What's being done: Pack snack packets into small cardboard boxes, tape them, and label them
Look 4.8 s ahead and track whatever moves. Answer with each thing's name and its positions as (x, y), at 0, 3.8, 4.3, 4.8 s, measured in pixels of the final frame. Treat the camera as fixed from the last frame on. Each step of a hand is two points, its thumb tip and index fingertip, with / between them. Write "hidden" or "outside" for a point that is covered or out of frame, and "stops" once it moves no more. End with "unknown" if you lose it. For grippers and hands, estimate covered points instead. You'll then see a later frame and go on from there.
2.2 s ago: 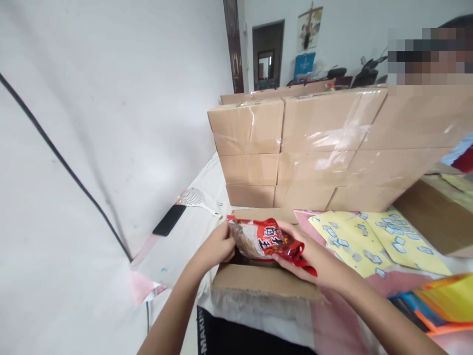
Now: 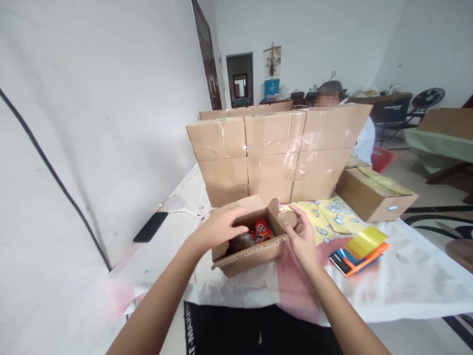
small cardboard box: (250, 242) (262, 244) (259, 235) (255, 230)
left hand: (242, 230)/(243, 214) (273, 205)/(265, 199) (263, 250)/(268, 236) (261, 243)/(267, 233)
right hand: (283, 221)/(286, 206) (267, 224)/(269, 207) (323, 199)/(326, 197) (328, 210)/(331, 209)

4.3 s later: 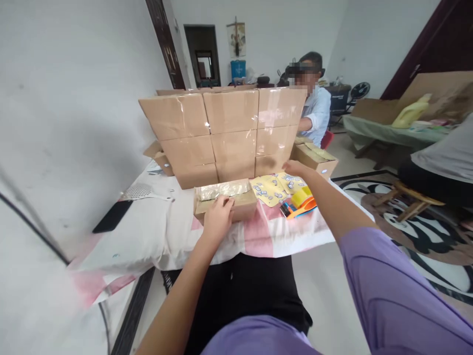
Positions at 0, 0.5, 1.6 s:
left hand: (229, 212)/(234, 201) (228, 207)/(232, 199) (220, 210)/(222, 201)
right hand: (278, 169)/(280, 167) (284, 179)/(286, 178) (246, 222)/(243, 204)

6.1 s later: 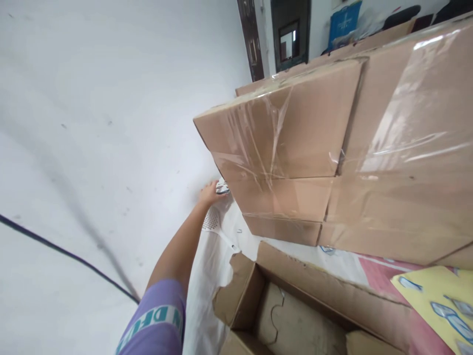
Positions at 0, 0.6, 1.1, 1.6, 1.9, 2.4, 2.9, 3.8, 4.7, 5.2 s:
small cardboard box: (296, 311) (296, 311) (296, 311) (289, 328) (285, 336) (283, 322) (276, 303) (284, 309) (289, 302) (290, 301)
white snack packet: (222, 186) (219, 189) (192, 245) hidden outside outside outside outside outside hidden
left hand: (223, 191)/(218, 183) (232, 196)/(228, 191) (152, 229)/(164, 232) unknown

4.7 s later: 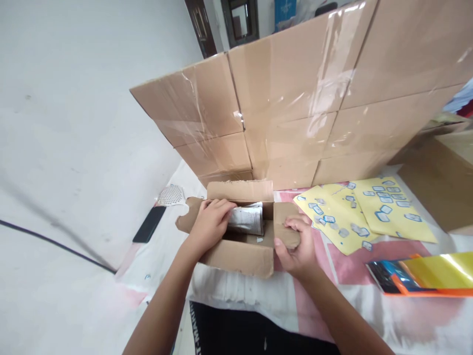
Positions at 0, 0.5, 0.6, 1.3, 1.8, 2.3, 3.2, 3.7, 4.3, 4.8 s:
small cardboard box: (238, 229) (239, 228) (238, 231) (244, 223) (247, 235) (255, 238) (252, 241) (250, 247) stops
white snack packet: (244, 218) (242, 221) (234, 212) (234, 212) (234, 212) hidden hidden hidden hidden hidden
orange and blue tape dispenser with yellow tape: (425, 275) (425, 275) (425, 275) (425, 275) (425, 275) (425, 275) (450, 294) (436, 312) (350, 311) (344, 311)
left hand: (230, 212)/(239, 212) (222, 208)/(226, 203) (201, 210)/(200, 202) (199, 226)/(192, 221) (207, 231)/(206, 213) (240, 243)/(247, 236) (260, 263)/(252, 249) (270, 290)/(272, 280) (340, 320)/(334, 296) (337, 319)/(334, 303)
right hand: (276, 238)/(285, 226) (278, 237)/(286, 225) (282, 237)/(289, 226) (279, 233)/(279, 207) (283, 246)/(284, 201) (286, 233)/(278, 236) (462, 285)/outside (464, 299)/(420, 275) (377, 285)/(341, 278) (377, 284)/(339, 275)

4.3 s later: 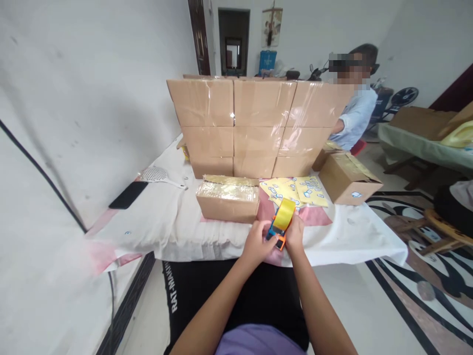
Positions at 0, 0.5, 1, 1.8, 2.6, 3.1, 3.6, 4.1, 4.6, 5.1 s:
left hand: (277, 238)/(275, 227) (276, 238)/(275, 231) (279, 236)/(278, 232) (282, 248)/(279, 244) (281, 257)/(275, 257) (280, 252)/(274, 251) (277, 255)/(274, 254) (281, 261)/(283, 262) (278, 259)/(283, 262) (292, 268)/(298, 273)
right hand: (294, 210)/(280, 217) (294, 210)/(279, 216) (292, 212)/(281, 221) (297, 214)/(293, 224) (287, 213)/(277, 215) (278, 216)/(273, 218) (278, 218)/(274, 218) (301, 219)/(291, 214) (310, 218)/(292, 208) (316, 216)/(289, 217)

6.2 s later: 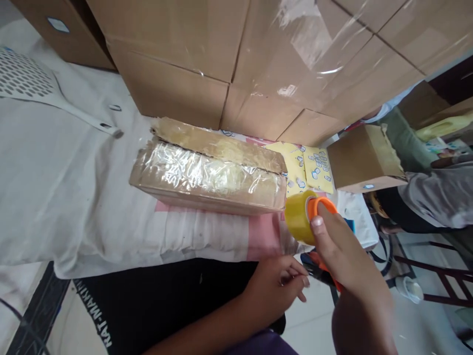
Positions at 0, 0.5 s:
orange and blue tape dispenser with yellow tape: (314, 225) (303, 221)
right hand: (314, 218)/(314, 233) (355, 209)/(305, 195)

